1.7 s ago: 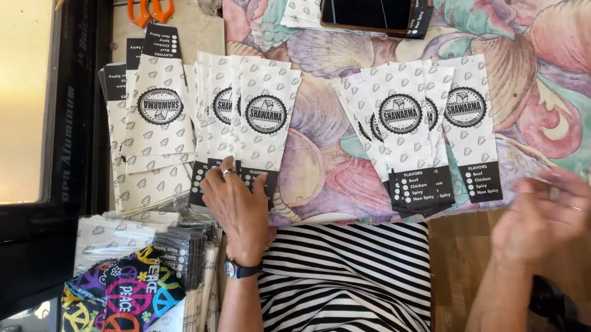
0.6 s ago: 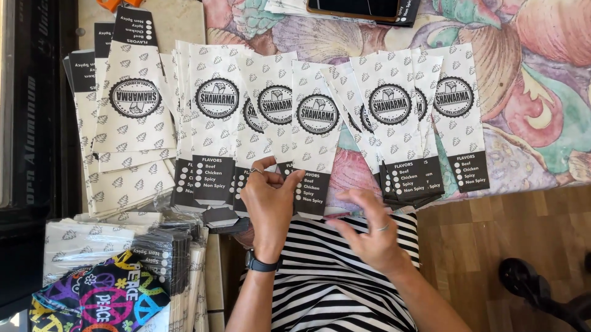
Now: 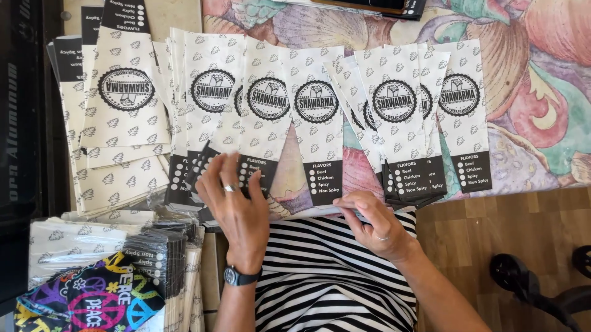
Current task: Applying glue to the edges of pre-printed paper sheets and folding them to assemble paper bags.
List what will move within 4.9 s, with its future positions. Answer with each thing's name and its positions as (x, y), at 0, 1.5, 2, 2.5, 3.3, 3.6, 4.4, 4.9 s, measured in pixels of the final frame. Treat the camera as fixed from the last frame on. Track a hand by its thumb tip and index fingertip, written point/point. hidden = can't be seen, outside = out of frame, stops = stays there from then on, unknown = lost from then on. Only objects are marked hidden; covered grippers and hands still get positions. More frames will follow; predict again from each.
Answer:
left hand: (261, 173)/(242, 158) (308, 205)/(317, 200) (319, 212)/(318, 212) (311, 210)/(310, 201) (312, 212)/(311, 195) (312, 213)/(310, 195) (312, 205)/(310, 197) (307, 206)/(308, 194)
right hand: (337, 206)/(353, 201) (340, 207)/(355, 175) (341, 211)/(329, 200) (331, 207)/(311, 205) (326, 217)/(317, 204) (338, 218)/(333, 205) (332, 214)/(325, 205) (342, 215)/(334, 203)

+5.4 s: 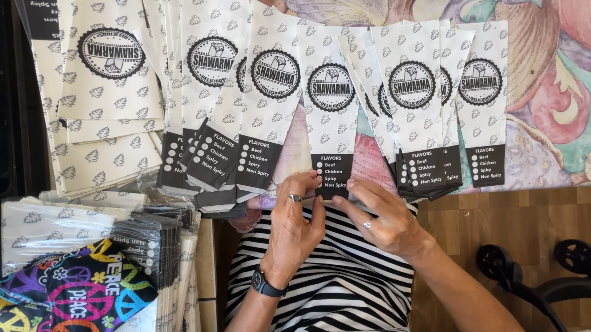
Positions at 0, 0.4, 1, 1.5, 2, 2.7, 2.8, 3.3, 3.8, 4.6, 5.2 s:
left hand: (315, 196)/(318, 184) (317, 197)/(319, 184) (323, 202)/(325, 195) (323, 193)/(321, 194) (324, 191)/(320, 193) (333, 188)/(318, 174) (323, 186)/(313, 172) (307, 191)/(311, 175) (317, 187)/(313, 172) (318, 184)/(319, 173) (310, 184)/(309, 173)
right hand: (338, 206)/(337, 195) (331, 202)/(332, 195) (348, 197)/(348, 195) (349, 191)/(346, 193) (346, 186)/(353, 189) (345, 184)/(352, 175) (346, 183)/(352, 174) (344, 187)/(352, 173) (350, 184)/(355, 170) (355, 182)/(360, 170) (380, 197)/(388, 180)

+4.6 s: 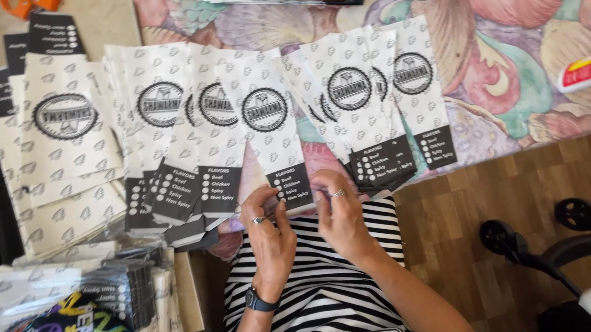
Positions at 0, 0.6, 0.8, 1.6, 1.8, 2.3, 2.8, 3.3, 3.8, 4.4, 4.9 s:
bunch of folded shawarma bags: (356, 106) (356, 106) (356, 106) (356, 106) (356, 106) (338, 122) (340, 126) (314, 115) (301, 126) (317, 158) (331, 154)
left hand: (277, 203)/(274, 193) (267, 206)/(264, 195) (267, 205)/(265, 207) (259, 161)/(250, 172) (280, 156)/(248, 145) (321, 139)/(297, 136) (342, 127)/(321, 120) (301, 145)/(312, 113) (264, 133)/(249, 83) (271, 172)/(253, 128) (298, 171)/(277, 118)
right hand: (312, 195)/(312, 183) (332, 204)/(334, 188) (378, 203)/(382, 195) (470, 146)/(483, 140) (407, 117)/(454, 88) (349, 123)/(391, 98) (370, 120)/(391, 86) (338, 185)/(384, 75) (419, 153)/(392, 120) (408, 165)/(413, 161) (406, 178)/(455, 125)

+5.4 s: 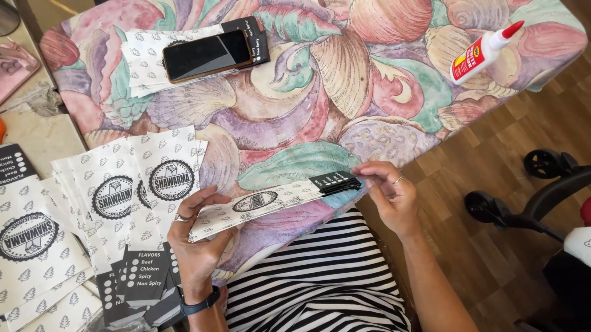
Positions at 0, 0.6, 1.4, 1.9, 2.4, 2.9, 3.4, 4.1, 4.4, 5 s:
left hand: (234, 223)/(212, 190) (236, 219)/(208, 185) (242, 220)/(210, 183) (238, 219)/(208, 182) (238, 217)/(209, 182) (241, 218)/(212, 187) (243, 217)/(218, 189) (241, 216)/(215, 184) (239, 215)/(215, 186) (237, 213)/(228, 207)
right hand: (366, 181)/(362, 172) (356, 184)/(358, 179) (356, 186)/(371, 171) (366, 192)/(370, 171) (365, 181)/(363, 173) (357, 191)/(357, 179) (350, 188)/(365, 181) (371, 180)/(371, 176) (367, 190)/(364, 181) (357, 185)/(359, 180)

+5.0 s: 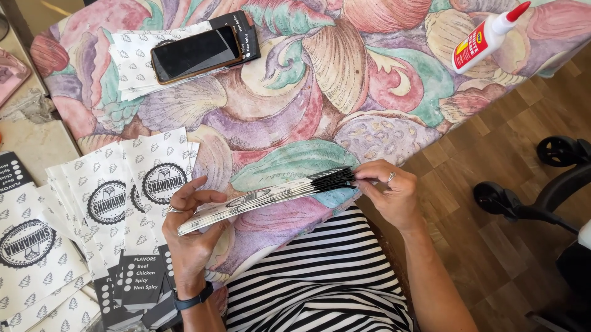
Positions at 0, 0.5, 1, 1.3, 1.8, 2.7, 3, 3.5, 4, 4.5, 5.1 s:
bunch of folded shawarma bags: (268, 197) (269, 196) (265, 201) (264, 209) (258, 232) outside outside outside outside outside (181, 269)
left hand: (231, 213)/(222, 208) (233, 213)/(223, 208) (228, 215)/(215, 208) (232, 229)/(208, 202) (233, 245)/(217, 219) (296, 284)/(293, 283) (257, 255)/(258, 255) (293, 248)/(285, 226) (288, 242)/(279, 253) (305, 252)/(308, 248) (225, 239)/(206, 230)
right hand: (354, 182)/(356, 177) (352, 181)/(353, 175) (338, 188)/(340, 176) (330, 198)/(337, 162) (350, 204)/(350, 196) (291, 296)/(311, 292) (331, 239)/(327, 241) (296, 245)/(299, 241) (306, 237)/(304, 229) (315, 255)/(312, 247) (401, 147)/(412, 133)

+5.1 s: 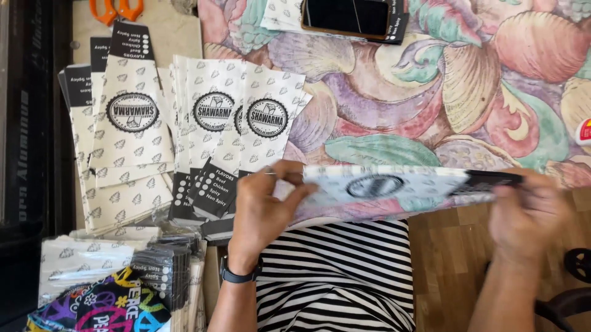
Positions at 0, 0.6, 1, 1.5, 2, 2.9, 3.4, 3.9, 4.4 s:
bunch of folded shawarma bags: (397, 187) (381, 148) (450, 56) outside outside outside stops
black smartphone in brown case: (346, 16) (346, 16) (346, 12) (351, 16) (349, 1) (341, 13) stops
white shawarma paper bag: (265, 135) (265, 135) (265, 135) (265, 135) (265, 135) (265, 135) (312, 128) (343, 135) (372, 145)
pile of open-ended shawarma bags: (211, 131) (211, 131) (211, 131) (211, 131) (211, 131) (208, 125) (226, 132) (233, 132) (233, 132)
left hand: (317, 192)/(306, 176) (325, 164)/(324, 151) (332, 40)/outside (335, 42)/outside (339, 33)/outside (212, 141)/(215, 112) (286, 153)/(268, 127) (348, 206)/(349, 192) (309, 160)/(279, 132)
right hand: (499, 186)/(519, 178) (423, 175)/(428, 168) (482, 138)/(494, 130) (492, 57)/(506, 56) (386, 9)/outside (397, 157)/(400, 128) (318, 222)/(319, 184) (357, 218)/(356, 190) (430, 207)/(411, 200)

